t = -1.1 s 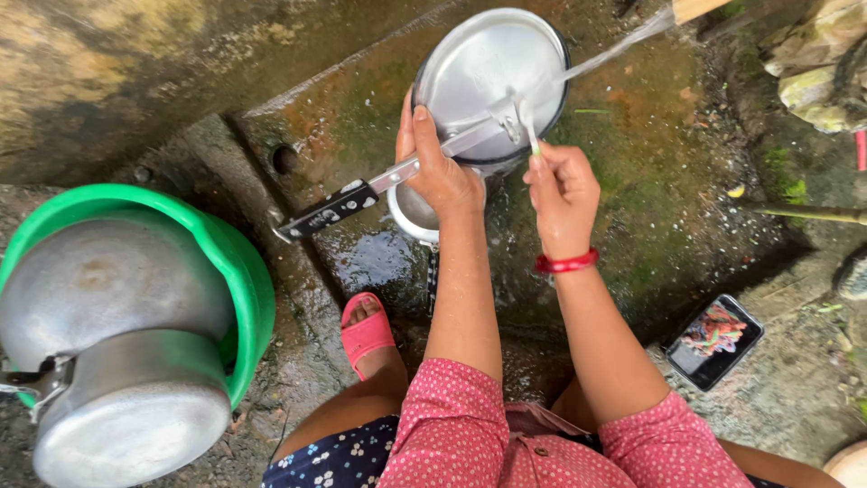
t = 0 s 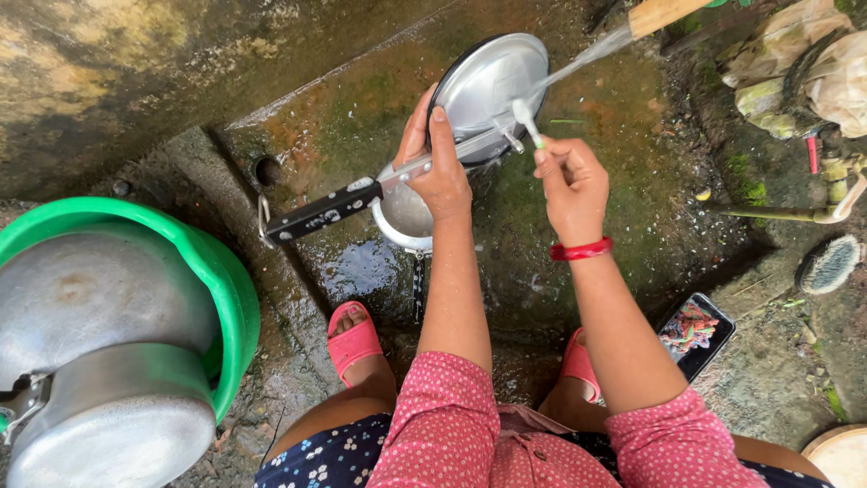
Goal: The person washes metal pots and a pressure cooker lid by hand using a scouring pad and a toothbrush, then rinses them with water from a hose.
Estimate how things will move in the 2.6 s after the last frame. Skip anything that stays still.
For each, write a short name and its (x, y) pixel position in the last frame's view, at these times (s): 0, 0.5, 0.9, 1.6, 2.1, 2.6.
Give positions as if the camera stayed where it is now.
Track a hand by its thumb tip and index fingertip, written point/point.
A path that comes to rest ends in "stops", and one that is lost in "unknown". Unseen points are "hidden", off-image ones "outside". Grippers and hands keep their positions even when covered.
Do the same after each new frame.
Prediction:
metal pressure cooker lid with black handle: (488, 98) (499, 94) (504, 91) (494, 124) (499, 125) (490, 115)
white and green toothbrush: (536, 137) (550, 133) (550, 141) (602, 135) (531, 120) (550, 126)
left hand: (436, 112)/(430, 90) (450, 99)/(442, 76) (452, 91)/(447, 73) (435, 86)/(467, 81) (430, 80)/(456, 107) (405, 70)/(449, 108)
right hand: (543, 152)/(543, 148) (554, 145)/(550, 133) (556, 149)/(558, 138) (557, 152)/(546, 133) (552, 144)/(526, 112) (564, 148)/(536, 129)

